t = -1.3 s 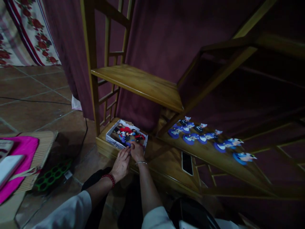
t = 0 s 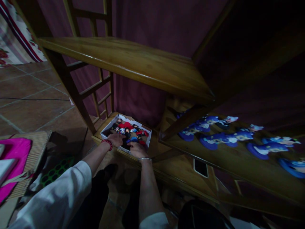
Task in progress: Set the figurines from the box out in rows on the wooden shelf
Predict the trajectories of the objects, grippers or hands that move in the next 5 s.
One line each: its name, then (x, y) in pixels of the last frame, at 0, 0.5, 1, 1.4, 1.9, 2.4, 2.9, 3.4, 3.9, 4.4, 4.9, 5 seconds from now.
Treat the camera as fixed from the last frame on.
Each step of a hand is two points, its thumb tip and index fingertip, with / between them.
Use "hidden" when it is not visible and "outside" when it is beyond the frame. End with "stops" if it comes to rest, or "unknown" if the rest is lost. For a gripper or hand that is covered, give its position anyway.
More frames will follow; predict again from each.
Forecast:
purple-haired figurine: (123, 134) (123, 134) (123, 134) (128, 139) (129, 140) (133, 139) (137, 138) (141, 136) stops
right hand: (132, 148)/(126, 145) (131, 142)/(128, 139) (132, 141)/(129, 136) (132, 141)/(130, 133) (126, 143)/(127, 138) (130, 142)/(131, 136) (135, 139)/(136, 136) (139, 137)/(139, 133) stops

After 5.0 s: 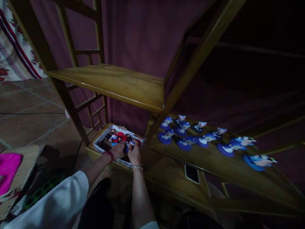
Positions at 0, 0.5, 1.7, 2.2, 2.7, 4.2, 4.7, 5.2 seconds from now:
purple-haired figurine: (132, 144) (134, 150) hidden hidden hidden hidden hidden hidden
left hand: (125, 154)/(127, 146) (128, 160)/(128, 150) unknown
right hand: (131, 144)/(131, 140) (134, 151)/(135, 144) unknown

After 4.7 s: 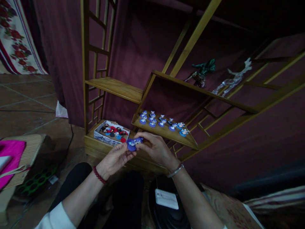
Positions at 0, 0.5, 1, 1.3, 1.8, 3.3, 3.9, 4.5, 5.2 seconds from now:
purple-haired figurine: (136, 141) (136, 141) (136, 141) (136, 142) (136, 141) (137, 140) (142, 141) (152, 143) (159, 143)
round purple figurine base: (131, 146) (130, 145) (130, 145) (131, 145) (131, 145) (134, 145) (140, 147) (149, 147) (156, 147)
left hand: (128, 145)/(133, 145) (128, 145)/(131, 147) (129, 145)/(133, 145) (132, 146)/(135, 145) (130, 144)/(134, 149) (131, 144)/(136, 145) (138, 146)/(142, 146) (147, 149)/(148, 149) (156, 149)/(156, 146)
right hand: (137, 145)/(134, 137) (136, 144)/(134, 137) (135, 144)/(135, 138) (136, 143)/(137, 139) (136, 143)/(136, 139) (138, 143)/(139, 129) (144, 145)/(144, 134) (149, 151)/(152, 138) (156, 150)/(158, 139)

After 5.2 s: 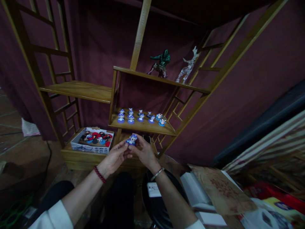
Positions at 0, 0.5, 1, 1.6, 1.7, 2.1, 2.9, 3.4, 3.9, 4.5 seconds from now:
purple-haired figurine: (133, 139) (139, 134) (144, 125) stops
round purple figurine base: (131, 143) (137, 137) (142, 128) (142, 125) stops
left hand: (129, 145)/(131, 142) (135, 141)/(135, 136) (139, 139)/(142, 131) (138, 138)/(143, 129) (138, 138)/(144, 128) (138, 141)/(143, 129) (137, 144)/(142, 129) stops
right hand: (130, 146)/(132, 134) (136, 139)/(139, 130) (142, 129)/(145, 120) (142, 126)/(145, 118) (141, 126)/(145, 118) (143, 126)/(144, 118) (147, 124)/(143, 120) stops

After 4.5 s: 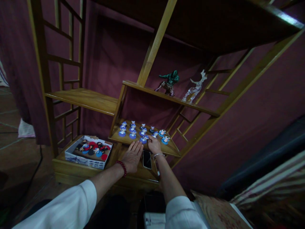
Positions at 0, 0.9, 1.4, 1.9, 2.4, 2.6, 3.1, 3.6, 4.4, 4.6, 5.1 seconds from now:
right hand: (150, 140)/(145, 136) (149, 144)/(145, 139) (144, 143)/(145, 140) (143, 142)/(144, 139) (143, 141)/(144, 140) (143, 141)/(144, 140) (147, 142)/(145, 139) stops

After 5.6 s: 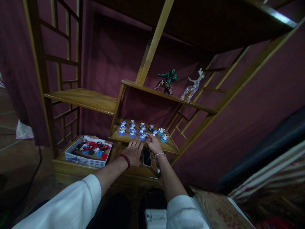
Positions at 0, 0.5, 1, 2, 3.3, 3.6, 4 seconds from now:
right hand: (148, 141)/(145, 134) (148, 141)/(145, 134) (149, 141)/(145, 134) (150, 153)/(149, 143) (152, 138)/(157, 134) stops

